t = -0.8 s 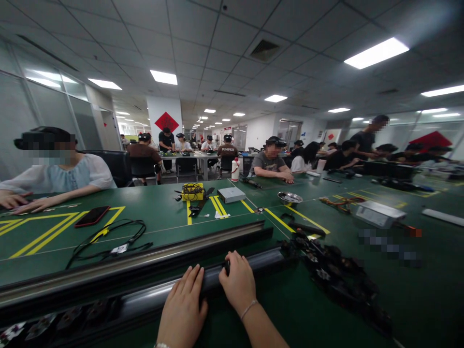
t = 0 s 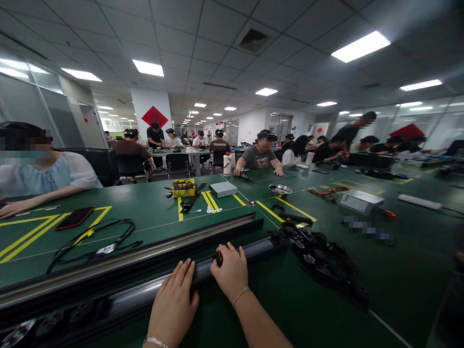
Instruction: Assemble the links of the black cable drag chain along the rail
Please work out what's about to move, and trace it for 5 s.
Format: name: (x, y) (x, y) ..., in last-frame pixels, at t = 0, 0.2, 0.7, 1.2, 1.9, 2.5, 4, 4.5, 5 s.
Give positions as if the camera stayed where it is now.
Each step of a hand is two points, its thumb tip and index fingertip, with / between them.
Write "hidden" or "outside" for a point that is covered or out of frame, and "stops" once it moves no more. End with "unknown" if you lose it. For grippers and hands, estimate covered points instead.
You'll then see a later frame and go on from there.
right hand: (218, 260)/(216, 252) (218, 261)/(216, 254) (218, 260)/(216, 252) (219, 260)/(216, 251) (220, 260)/(217, 252) (222, 260)/(218, 251) (224, 258)/(222, 254) (224, 259)/(223, 245) (227, 258)/(224, 253)

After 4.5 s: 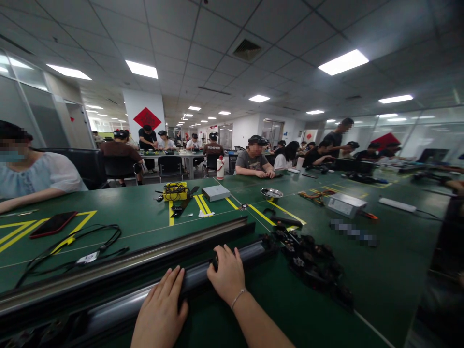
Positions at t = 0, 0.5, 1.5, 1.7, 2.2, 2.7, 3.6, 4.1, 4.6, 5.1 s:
black drag chain link: (215, 262) (217, 260) (219, 259) (218, 260) (219, 260) (220, 259) (221, 258) stops
left hand: (180, 299)/(183, 271) (179, 299)/(183, 271) (181, 299)/(188, 268) (194, 296)/(199, 266) (203, 289)/(211, 263) stops
right hand: (215, 264)/(214, 250) (218, 264)/(215, 258) (218, 262)/(217, 252) (219, 262)/(217, 251) (219, 262)/(217, 251) (221, 262)/(217, 256) (223, 262)/(217, 258) stops

